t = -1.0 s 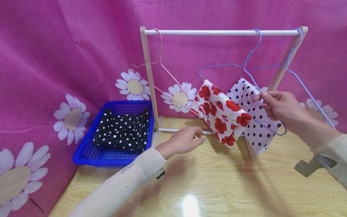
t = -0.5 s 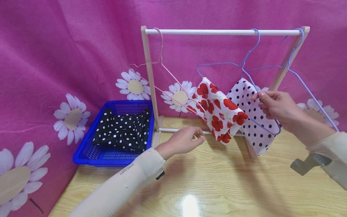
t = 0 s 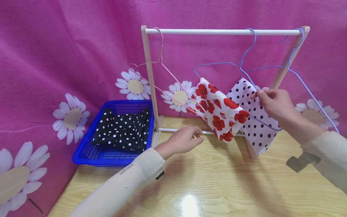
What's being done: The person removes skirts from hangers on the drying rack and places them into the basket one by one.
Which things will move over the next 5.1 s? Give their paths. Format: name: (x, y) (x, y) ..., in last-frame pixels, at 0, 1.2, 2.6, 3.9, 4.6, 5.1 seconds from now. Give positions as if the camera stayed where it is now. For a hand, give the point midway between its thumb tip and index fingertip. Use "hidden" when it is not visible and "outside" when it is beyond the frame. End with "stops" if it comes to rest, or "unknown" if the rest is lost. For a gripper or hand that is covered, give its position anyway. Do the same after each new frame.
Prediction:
white skirt with red flowers: (219, 110) (213, 112) (210, 112) (209, 115) (205, 115) (205, 114)
blue wire hanger: (238, 85) (231, 84) (228, 83) stops
left hand: (204, 136) (188, 122) (184, 108) (188, 116) (180, 110) (190, 113)
right hand: (252, 95) (250, 92) (248, 92) (247, 92) (245, 93) (244, 94)

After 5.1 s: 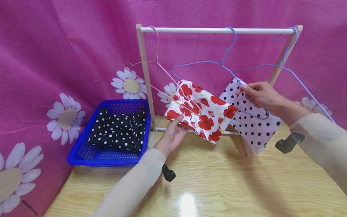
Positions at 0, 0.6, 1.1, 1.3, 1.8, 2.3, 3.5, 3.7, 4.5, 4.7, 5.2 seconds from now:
white skirt with red flowers: (201, 112) (202, 116) (202, 119) (202, 120) (202, 124) (205, 127) (202, 129) (201, 129) stops
left hand: (186, 112) (188, 115) (187, 120) (187, 122) (187, 127) (190, 132) (185, 137) (184, 137) (182, 141) (183, 142) (183, 144)

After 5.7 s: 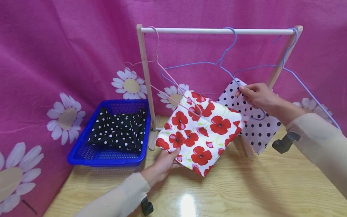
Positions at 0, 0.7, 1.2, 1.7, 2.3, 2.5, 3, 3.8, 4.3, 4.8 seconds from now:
white skirt with red flowers: (200, 133) (198, 133) (197, 133) (196, 134) (195, 134) (194, 134) (190, 128) (182, 123) (173, 151) (174, 157)
left hand: (181, 145) (178, 145) (176, 146) (175, 148) (174, 149) (172, 147) (163, 136) (151, 126) (153, 132) (158, 137)

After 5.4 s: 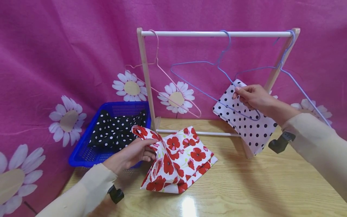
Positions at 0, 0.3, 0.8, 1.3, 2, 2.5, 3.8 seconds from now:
white skirt with red flowers: (175, 160) (176, 160) (178, 153) (177, 147) (173, 139) (172, 135) (168, 121)
blue wire hanger: (217, 82) (215, 82) (214, 81) (214, 82) (213, 82) (212, 82) (206, 81)
left hand: (161, 142) (162, 141) (165, 129) (168, 121) (166, 112) (164, 106) (156, 89)
right hand: (234, 94) (232, 94) (231, 94) (230, 93) (230, 93) (229, 93) (224, 93)

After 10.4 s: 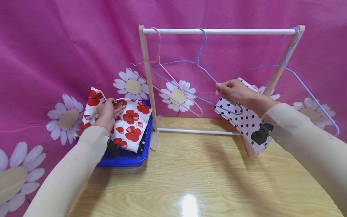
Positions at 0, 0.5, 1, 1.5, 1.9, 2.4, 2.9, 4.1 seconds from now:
white skirt with red flowers: (122, 121) (121, 123) (122, 124) (122, 130) (121, 130) (118, 127) (118, 132) (118, 134)
blue wire hanger: (197, 80) (197, 80) (195, 80) (193, 80) (190, 80) (186, 79) (183, 78) (174, 79)
left hand: (119, 101) (118, 105) (120, 106) (125, 104) (132, 112) (134, 132) (135, 137) (136, 137)
right hand: (217, 91) (216, 91) (214, 90) (212, 90) (210, 89) (206, 88) (203, 88) (194, 89)

